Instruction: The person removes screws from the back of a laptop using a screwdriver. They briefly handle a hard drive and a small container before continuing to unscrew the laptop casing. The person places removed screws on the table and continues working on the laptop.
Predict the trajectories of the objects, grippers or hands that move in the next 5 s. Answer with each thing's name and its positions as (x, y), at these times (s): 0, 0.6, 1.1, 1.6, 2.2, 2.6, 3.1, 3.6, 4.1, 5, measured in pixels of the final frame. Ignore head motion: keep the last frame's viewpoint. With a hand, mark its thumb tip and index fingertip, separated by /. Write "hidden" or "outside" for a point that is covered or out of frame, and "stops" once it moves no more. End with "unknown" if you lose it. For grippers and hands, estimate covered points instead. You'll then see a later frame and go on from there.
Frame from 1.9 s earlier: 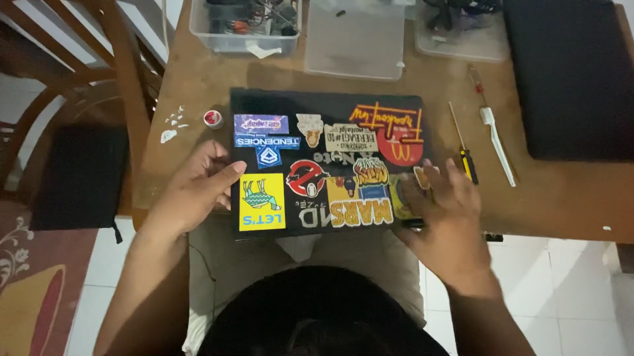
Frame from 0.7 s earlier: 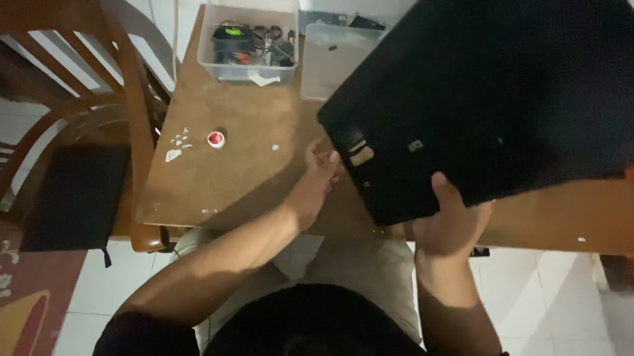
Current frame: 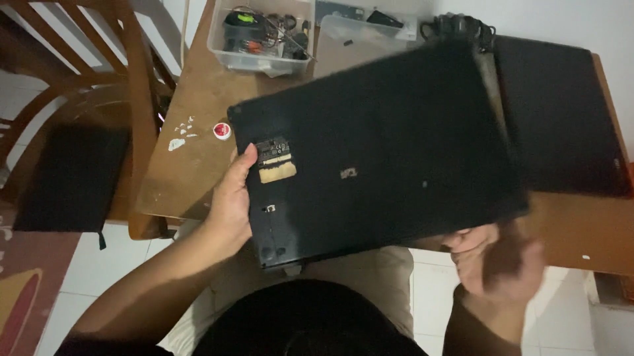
black laptop with stickers: (374, 158) (345, 173) (341, 171) (346, 172) (349, 176) (350, 178) (352, 177) (352, 183) stops
black laptop battery: (352, 81) (349, 120) (347, 119) (356, 122) (357, 127) (358, 129) (361, 129) (365, 131) stops
left hand: (250, 149)/(263, 138) (269, 128)/(277, 134) (276, 128)/(270, 136) (288, 133)/(267, 127) (282, 134)/(264, 135) (288, 136)/(269, 146) (290, 141)/(268, 136) (305, 111)/(319, 110) (311, 104)/(315, 111) (306, 100)/(314, 106)
right hand: (538, 244)/(498, 208) (441, 229)/(412, 232) (403, 242)/(431, 191) (406, 248)/(431, 197) (406, 244)/(439, 198) (409, 242)/(441, 200) (425, 238)/(440, 208) (425, 123)/(427, 125) (428, 118)/(417, 127) (495, 105)/(500, 91)

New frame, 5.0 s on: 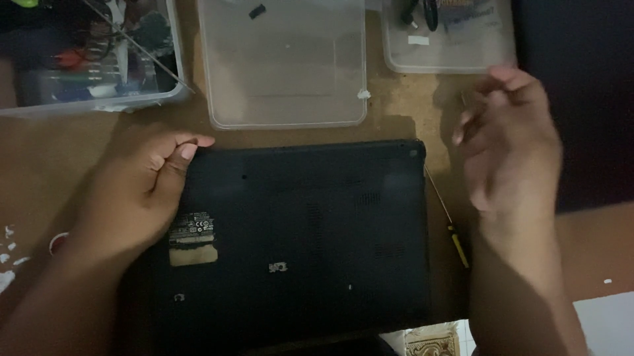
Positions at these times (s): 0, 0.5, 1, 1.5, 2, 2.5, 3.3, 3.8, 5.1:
black laptop with stickers: (295, 247) (300, 248) (304, 247) (308, 247) (304, 241) (307, 236) (305, 233) (306, 234) (309, 227)
black laptop battery: (302, 166) (301, 167) (304, 167) (305, 168) (300, 166) (303, 155) (299, 154) (301, 154) (303, 150)
left hand: (185, 147)/(210, 140) (190, 148)/(211, 144) (233, 183)/(216, 151) (198, 154)/(225, 151) (235, 173)/(226, 142) (222, 149)/(224, 134) (209, 161)/(192, 104) (201, 152)/(204, 117) (215, 147)/(210, 131)
right hand: (491, 102)/(500, 76) (389, 152)/(387, 138) (371, 174)/(377, 143) (369, 175)/(379, 142) (366, 167)/(384, 140) (373, 152)/(384, 123) (370, 153)/(386, 129) (377, 153)/(380, 125) (386, 137)/(391, 118)

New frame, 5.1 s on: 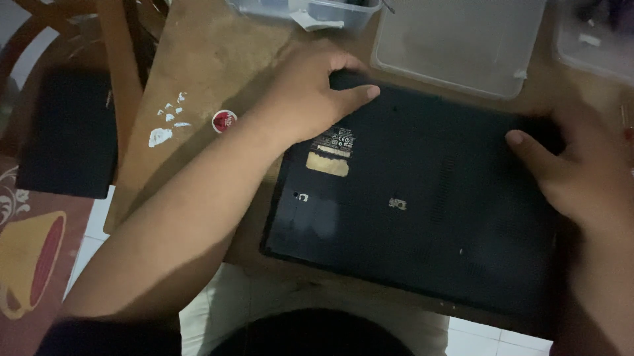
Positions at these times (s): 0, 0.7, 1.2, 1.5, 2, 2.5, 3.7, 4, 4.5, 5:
black laptop with stickers: (416, 193) (407, 190) (406, 203) stops
black laptop battery: (446, 115) (436, 109) (442, 101) (485, 84) (444, 122) (492, 107) (435, 147) (434, 157) (431, 151) (428, 158)
clear plastic container lid: (458, 34) (458, 34) (458, 34) (458, 34) (458, 34) (458, 34) (458, 34) (453, 27) (461, 21) outside
left hand: (377, 87)/(369, 77) (361, 73)/(360, 72) (362, 66)/(367, 57) (382, 64)/(398, 41) (386, 118)/(392, 93) (378, 123)/(360, 27) (399, 134)/(376, 119) (398, 142)/(367, 132) (390, 136)/(369, 129) (393, 139)/(370, 129)
right hand: (516, 134)/(524, 119) (510, 119)/(512, 114) (518, 107)/(522, 98) (558, 113)/(593, 92) (502, 151)/(521, 104) (574, 148)/(579, 116) (455, 178)/(457, 125) (519, 60)/(533, 58) (540, 36)/(551, 33) (565, 22)/(583, 6)

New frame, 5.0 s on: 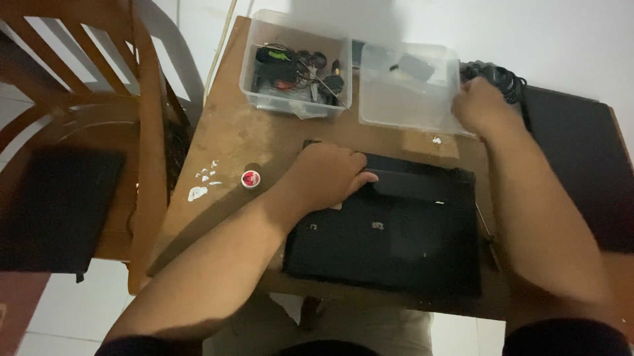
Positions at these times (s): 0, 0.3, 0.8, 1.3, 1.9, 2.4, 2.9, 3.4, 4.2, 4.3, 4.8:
black laptop battery: (398, 184) (395, 188) (398, 188) (398, 192) (427, 122) (403, 112) (410, 117) (412, 119) stops
clear plastic container lid: (410, 87) (404, 50) (303, 63) (312, 67) stops
left hand: (374, 172)/(354, 169) (375, 178)/(350, 176) (373, 178)/(347, 173) (376, 171)/(357, 167) (379, 214)/(393, 186) (375, 214)/(393, 181) (376, 211)/(389, 177) (375, 211)/(385, 183) (375, 210)/(389, 182) (377, 209)/(389, 181) (378, 203)/(382, 178)
right hand: (458, 102)/(465, 93) (462, 68)/(458, 71) (376, 83)/(370, 83) (384, 196)/(382, 166) (416, 129)/(424, 105) (393, 122)/(395, 98) (393, 125)/(396, 98) (389, 126)/(395, 98) (384, 53)/(406, 56) (375, 58)/(405, 58) (381, 56)/(412, 48)

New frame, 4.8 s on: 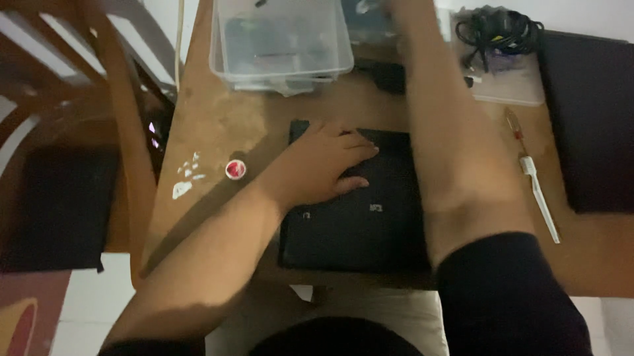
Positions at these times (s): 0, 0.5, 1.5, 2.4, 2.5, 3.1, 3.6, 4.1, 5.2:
hard drive in clear enclosure: (367, 12) (396, 99) (422, 166) (405, 122) (414, 119) (426, 138) (427, 156) (432, 159) (439, 158)
left hand: (369, 182)/(373, 154) (366, 150)/(357, 99) (369, 165)/(383, 139) (354, 133)/(351, 121) (357, 135)/(350, 114) (367, 156)/(366, 143) (376, 167)/(376, 110) (375, 159)/(382, 110) (368, 188)/(385, 114)
right hand: (369, 12)/outside (421, 89)/(434, 70) (463, 215)/(413, 136) (435, 163)/(441, 135) (441, 158)/(449, 136) (477, 150)/(476, 129) (467, 159)/(468, 106) (475, 164)/(479, 119) (475, 167)/(492, 125)

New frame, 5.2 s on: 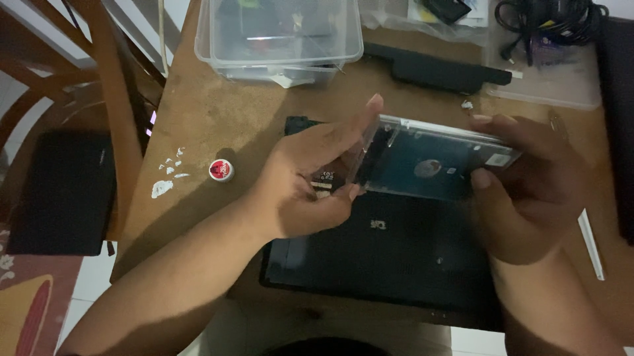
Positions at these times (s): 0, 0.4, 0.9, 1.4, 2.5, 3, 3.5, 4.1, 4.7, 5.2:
hard drive in clear enclosure: (432, 160) (428, 163) (386, 187) (379, 200) (376, 224) (376, 224) (378, 223) (366, 217) (371, 214) (374, 214)
long red-handled screwdriver: (555, 123) (555, 123) (555, 123) hidden (543, 113) (465, 152) (507, 138) (504, 142) (494, 153) (489, 145)
left hand: (355, 188)/(372, 107) (352, 193)/(372, 112) (379, 252)/(392, 128) (365, 255)/(386, 154) (378, 195)/(394, 144) (380, 196)/(391, 196) (403, 285)/(394, 176) (383, 261)/(395, 188) (383, 254)/(394, 185) (383, 269)/(396, 182)
right hand: (478, 172)/(503, 125) (474, 174)/(499, 129) (397, 208)/(391, 125) (540, 141)/(540, 122) outside/(616, 90) (421, 170)/(403, 171) (455, 156)/(480, 138) (438, 169)/(456, 151) (435, 175)/(446, 162) (435, 165)/(455, 150)

